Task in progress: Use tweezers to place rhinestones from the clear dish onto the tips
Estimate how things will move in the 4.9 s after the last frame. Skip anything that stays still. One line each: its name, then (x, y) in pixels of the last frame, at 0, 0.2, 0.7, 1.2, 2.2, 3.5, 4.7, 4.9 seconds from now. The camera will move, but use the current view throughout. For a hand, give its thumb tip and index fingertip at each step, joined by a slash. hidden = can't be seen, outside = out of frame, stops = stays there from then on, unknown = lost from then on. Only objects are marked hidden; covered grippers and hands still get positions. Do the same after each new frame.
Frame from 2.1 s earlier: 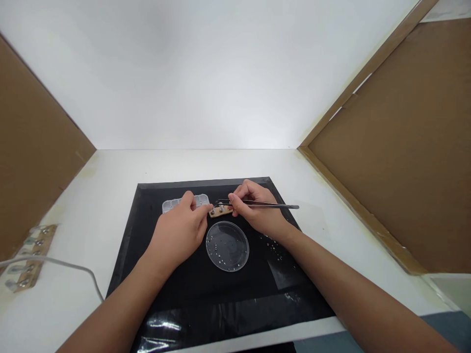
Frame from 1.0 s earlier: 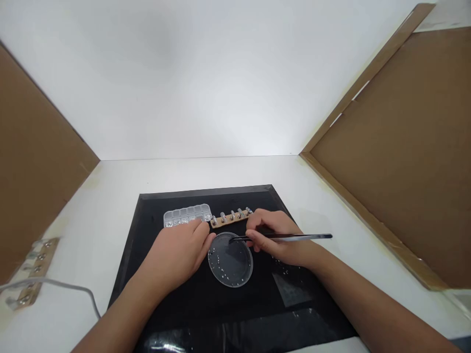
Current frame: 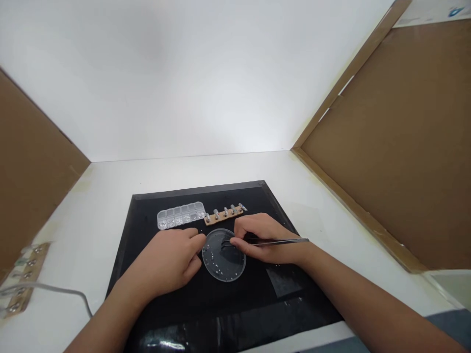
long metal tweezers: (266, 242) (271, 243) (286, 232) (284, 235) (277, 240) (277, 239) (271, 221) (269, 225)
left hand: (194, 252)/(191, 258) (196, 255)/(193, 260) (209, 247)/(201, 253) (211, 243)/(211, 247) (197, 224)/(189, 231) (186, 248)/(186, 259) (192, 243)/(193, 249) (192, 243)/(193, 250)
right hand: (231, 241)/(245, 245) (234, 240)/(248, 245) (247, 222)/(260, 230) (244, 234)/(261, 240) (241, 241)/(259, 245) (239, 242)/(257, 246) (237, 208)/(246, 216) (232, 210)/(240, 218)

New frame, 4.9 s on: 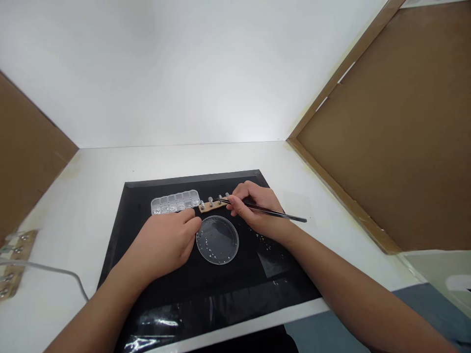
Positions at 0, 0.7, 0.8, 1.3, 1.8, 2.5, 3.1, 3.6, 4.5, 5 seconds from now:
long metal tweezers: (263, 210) (259, 208) (258, 208) (255, 212) (255, 220) (260, 221) (263, 211) (262, 205) (270, 221) (273, 224)
left hand: (188, 228)/(189, 235) (188, 230)/(190, 236) (188, 230)/(190, 237) (189, 231)/(190, 238) (189, 231)/(190, 238) (189, 231)/(192, 237) (190, 228)/(195, 232) (192, 224)/(208, 213) (201, 231)/(218, 222) (199, 234)/(209, 233)
right hand: (228, 196)/(236, 205) (227, 199)/(234, 204) (227, 200)/(233, 203) (223, 204)/(229, 205) (224, 214)/(229, 213) (228, 212)/(233, 211) (233, 213)/(241, 206) (232, 206)/(238, 200) (235, 227)/(242, 223) (237, 232)/(246, 226)

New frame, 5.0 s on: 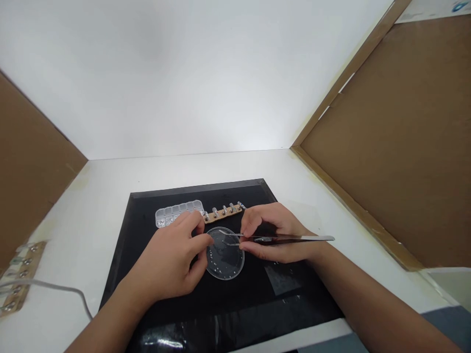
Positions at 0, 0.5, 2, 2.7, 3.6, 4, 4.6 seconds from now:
long metal tweezers: (277, 238) (275, 240) (275, 235) (270, 237) (274, 230) (270, 217) (273, 212)
left hand: (202, 247)/(212, 246) (204, 256)/(225, 249) (206, 243)/(200, 249) (190, 250)/(192, 254) (193, 252)/(188, 259) (196, 250)/(184, 261) (196, 252)/(188, 261)
right hand: (241, 247)/(249, 241) (240, 252)/(248, 245) (241, 248)/(249, 242) (235, 237)/(241, 247) (237, 228)/(246, 233) (244, 207)/(252, 219) (246, 200)/(255, 210)

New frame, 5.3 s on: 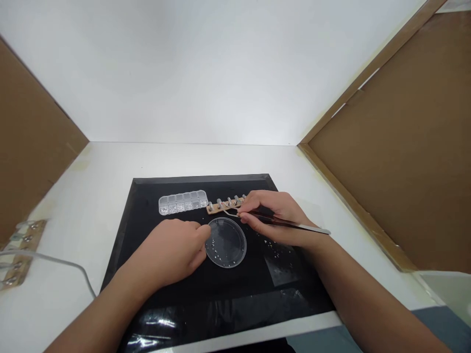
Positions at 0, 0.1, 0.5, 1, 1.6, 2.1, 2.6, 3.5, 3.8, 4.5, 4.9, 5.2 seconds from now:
long metal tweezers: (275, 221) (281, 221) (274, 226) (270, 234) (269, 235) (268, 235) (268, 235) (268, 235) (267, 235) (302, 228) (285, 235) (278, 235)
left hand: (201, 242)/(195, 249) (201, 241)/(196, 249) (201, 241)/(195, 249) (202, 241)/(196, 249) (202, 241)/(196, 249) (202, 240)/(196, 248) (202, 241)/(195, 249) (202, 241)/(195, 249) (201, 241)/(195, 249) (202, 245)/(198, 248) (205, 255)/(201, 247) (203, 250)/(200, 241)
right hand: (242, 214)/(241, 216) (245, 214)/(242, 217) (244, 217)/(238, 221) (242, 223)/(233, 224) (241, 223)/(233, 224) (241, 222)/(233, 225) (241, 223)/(233, 224) (241, 223)/(233, 223) (241, 222)/(233, 224) (269, 212)/(257, 223) (250, 225)/(251, 238) (243, 226)/(250, 238)

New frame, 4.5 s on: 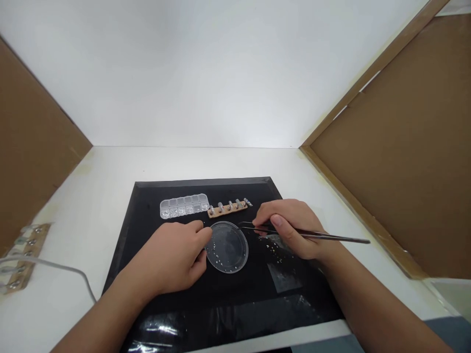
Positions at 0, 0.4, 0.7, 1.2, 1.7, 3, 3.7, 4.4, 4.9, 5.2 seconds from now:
long metal tweezers: (303, 233) (286, 240) (279, 239) (271, 245) (268, 242) (282, 244) (273, 250) (272, 256) (272, 261) (271, 263)
left hand: (202, 250)/(198, 253) (206, 259)/(202, 251) (203, 254)/(200, 245) (204, 252)/(207, 249) (205, 251)/(207, 249) unknown
right hand: (269, 217)/(257, 227) (250, 229)/(251, 243) (244, 231)/(250, 242) (238, 240)/(246, 247) (237, 234)/(245, 243) (246, 236)/(254, 248) (237, 249)/(247, 259) (237, 255)/(257, 260) (236, 257)/(252, 263) (236, 259)/(253, 264)

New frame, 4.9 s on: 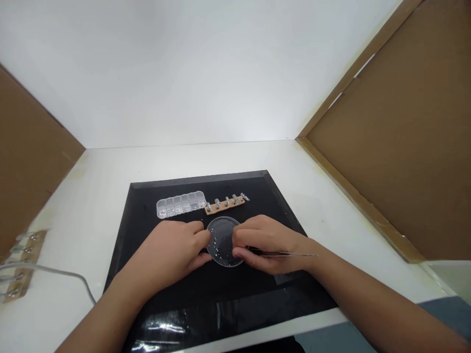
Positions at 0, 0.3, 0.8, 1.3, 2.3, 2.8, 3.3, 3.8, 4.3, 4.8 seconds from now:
long metal tweezers: (269, 254) (269, 256) (268, 254) (272, 249) (268, 253) (273, 248) (275, 214) (269, 208) stops
right hand: (234, 252)/(250, 257) (234, 253)/(252, 258) (233, 253)/(249, 258) (235, 248)/(247, 255) (233, 253)/(251, 258) (237, 244)/(246, 252) (246, 195)/(243, 210) (238, 191)/(239, 205) stops

